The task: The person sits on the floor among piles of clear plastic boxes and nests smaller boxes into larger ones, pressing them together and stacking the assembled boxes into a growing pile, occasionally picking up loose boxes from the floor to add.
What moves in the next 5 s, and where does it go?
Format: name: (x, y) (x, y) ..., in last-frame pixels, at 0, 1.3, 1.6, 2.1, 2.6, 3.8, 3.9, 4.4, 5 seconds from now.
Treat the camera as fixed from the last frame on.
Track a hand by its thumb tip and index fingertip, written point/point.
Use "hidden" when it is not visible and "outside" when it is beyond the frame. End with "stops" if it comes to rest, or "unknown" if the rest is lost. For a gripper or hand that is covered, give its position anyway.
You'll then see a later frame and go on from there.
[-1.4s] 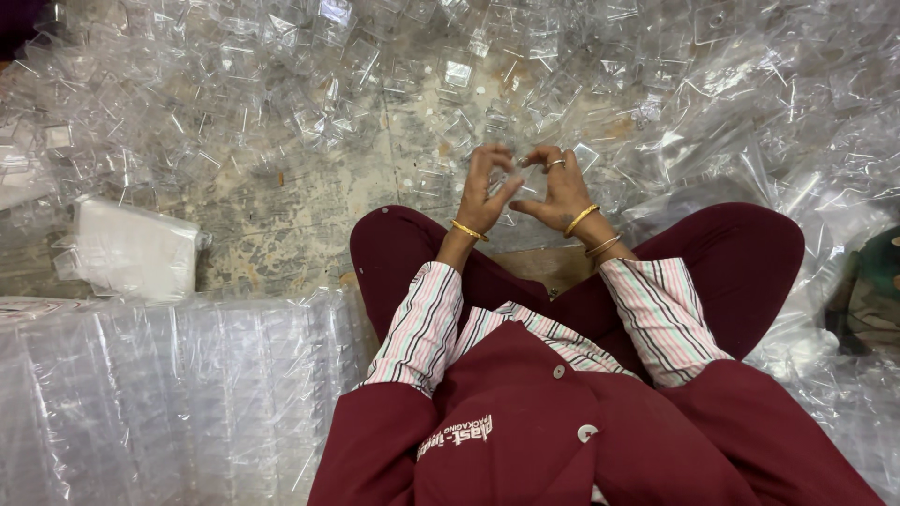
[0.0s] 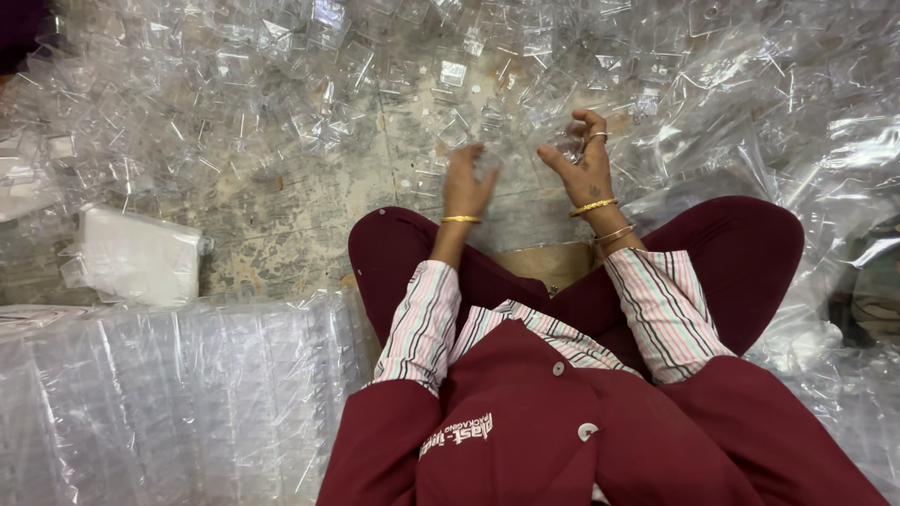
stack of clear plastic boxes: (562, 143) (535, 161) (522, 166) (515, 157) (507, 162) (541, 132) (541, 133) (532, 138) (559, 130)
small clear plastic box: hidden (432, 119) (453, 135) (492, 148) hidden hidden hidden hidden hidden
small clear plastic box: hidden hidden hidden hidden hidden hidden (454, 121) (483, 145) (501, 149)
left hand: (494, 172)/(485, 149) (441, 118)/(437, 96) (462, 131)/(460, 105) (489, 146)/(490, 136) (489, 144)/(488, 132) (482, 136)/(475, 112) (462, 121)/(457, 103) (463, 144)/(474, 104) (499, 144)/(503, 114)
right hand: (541, 151)/(574, 114) (541, 152)/(540, 114) (530, 156)/(527, 126) (517, 168)/(529, 128) (508, 183)/(519, 135) (537, 150)/(558, 121) (538, 146)/(557, 119) (539, 144)/(554, 119) (571, 122)/(572, 110)

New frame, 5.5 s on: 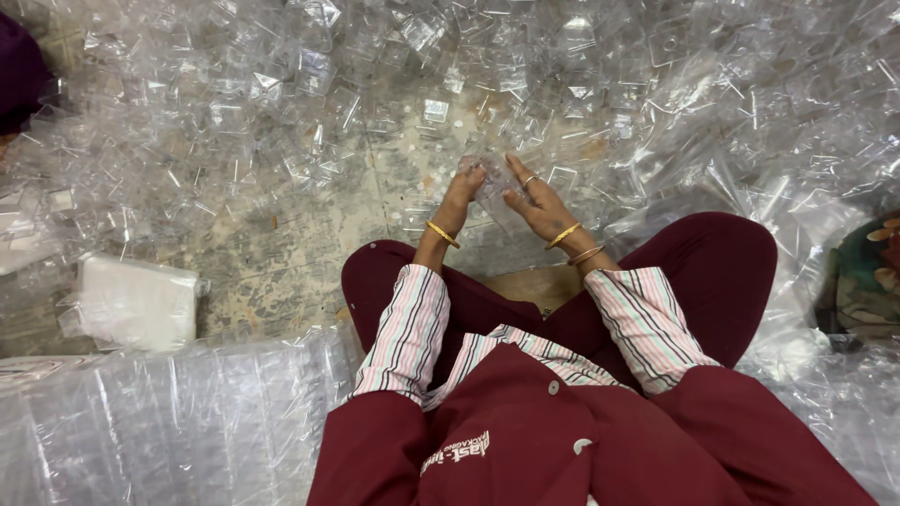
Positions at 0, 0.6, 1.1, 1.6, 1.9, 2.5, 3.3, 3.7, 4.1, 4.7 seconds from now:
stack of clear plastic boxes: (499, 190) (520, 178) (493, 185) (486, 196) (484, 197) (293, 191) (300, 214) stops
left hand: (476, 167)/(492, 156) (501, 195)/(484, 154) (475, 179)/(441, 123) (478, 205)/(488, 165) (486, 218)/(477, 168) (328, 181)/(259, 189) (430, 178)/(409, 157) (475, 208)/(472, 176) (490, 210)/(468, 184) (491, 183)/(453, 152)
right hand: (504, 194)/(515, 153) (534, 164)/(529, 141) (502, 202)/(512, 155) (542, 192)/(563, 134) (535, 199)/(553, 139) (517, 178)/(533, 138) (559, 200)/(582, 153) (509, 229)/(513, 160) (616, 204)/(649, 190) (671, 120)/(664, 99)

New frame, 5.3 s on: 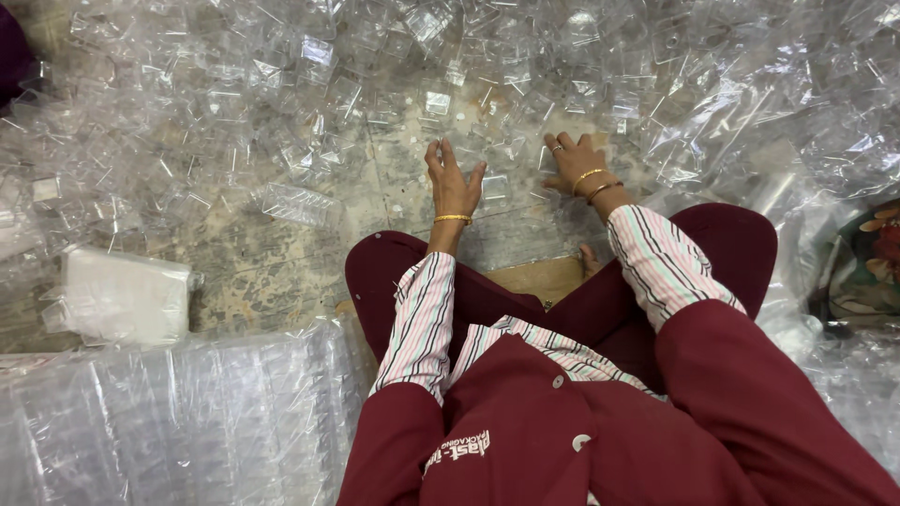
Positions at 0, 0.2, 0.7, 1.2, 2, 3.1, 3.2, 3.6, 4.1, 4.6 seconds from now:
stack of clear plastic boxes: (548, 159) (529, 152) (534, 166) (547, 161) (525, 183) (522, 164) (522, 156) (546, 149) (514, 171) (519, 163)
small clear plastic box: (494, 187) (494, 187) (494, 187) (494, 187) (494, 187) (494, 187) (494, 187) (494, 194) (491, 137) hidden
left hand: (486, 161)/(442, 130) (500, 164)/(456, 125) (521, 173)/(504, 126) (476, 130)/(468, 105) (507, 160)/(503, 126) (511, 140)/(502, 91) (492, 129)/(477, 87) (509, 205)/(503, 173) (509, 164)/(493, 126) (315, 164)/(240, 180)
right hand: (538, 184)/(542, 129) (516, 177)/(528, 127) (536, 184)/(558, 133) (539, 179)/(546, 137) (532, 185)/(535, 139) (539, 167)/(542, 124) (549, 158)/(542, 122) (572, 146)/(567, 106) (529, 177)/(523, 134) (534, 169)/(536, 125)

